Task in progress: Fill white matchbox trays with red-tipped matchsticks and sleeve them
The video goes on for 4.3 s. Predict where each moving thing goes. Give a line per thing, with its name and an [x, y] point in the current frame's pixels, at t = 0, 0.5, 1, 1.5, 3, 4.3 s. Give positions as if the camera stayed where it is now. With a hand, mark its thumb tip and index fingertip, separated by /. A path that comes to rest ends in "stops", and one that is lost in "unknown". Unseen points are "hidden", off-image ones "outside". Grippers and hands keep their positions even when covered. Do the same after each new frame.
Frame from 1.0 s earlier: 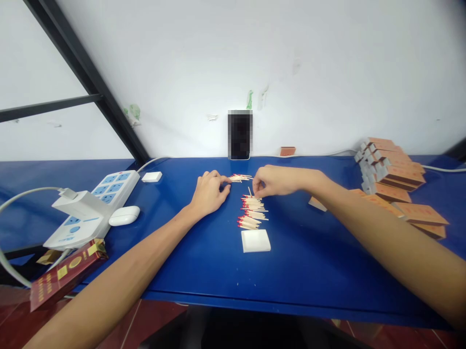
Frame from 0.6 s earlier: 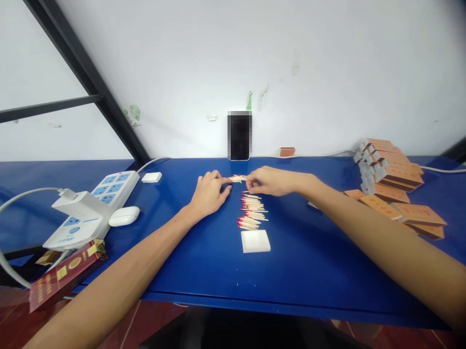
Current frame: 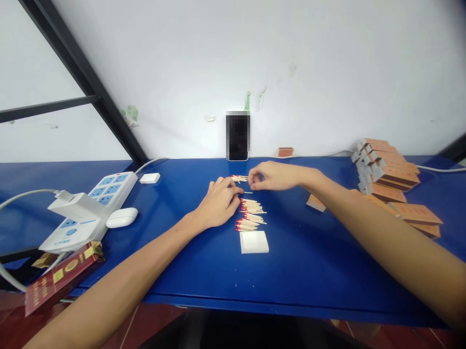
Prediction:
bunch of red-tipped matchsticks: [250, 214] [251, 212] [250, 209] [253, 210] [249, 208] [252, 239]
left hand: [238, 195]/[244, 194] [245, 223]/[251, 206] [247, 223]/[249, 203] [253, 220]/[251, 198] [236, 213]/[239, 217] [256, 248]/[251, 250]
right hand: [254, 190]/[252, 192] [250, 228]/[251, 207] [248, 226]/[249, 209] [264, 223]/[262, 200] [263, 212]/[258, 217] [260, 242]/[260, 244]

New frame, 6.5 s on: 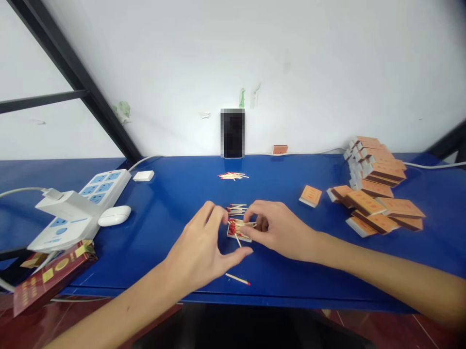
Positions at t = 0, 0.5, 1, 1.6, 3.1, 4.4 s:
left hand: [245, 246]/[228, 228] [229, 242]/[227, 249] [236, 230]/[243, 233] [232, 230]/[246, 225] [236, 210]/[236, 202] [234, 229]/[235, 231]
right hand: [243, 231]/[248, 230] [253, 235]/[247, 237] [254, 235]/[244, 238] [242, 243]/[246, 238] [253, 265]/[255, 272] [244, 233]/[241, 235]

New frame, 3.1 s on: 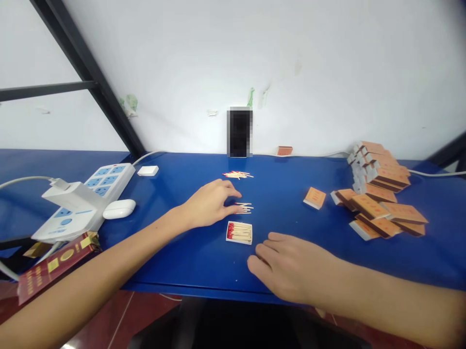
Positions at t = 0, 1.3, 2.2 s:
left hand: [242, 208]/[241, 200] [241, 226]/[241, 228] [237, 229]/[240, 228]
right hand: [258, 263]/[259, 270] [251, 231]/[247, 233] [243, 232]/[244, 235]

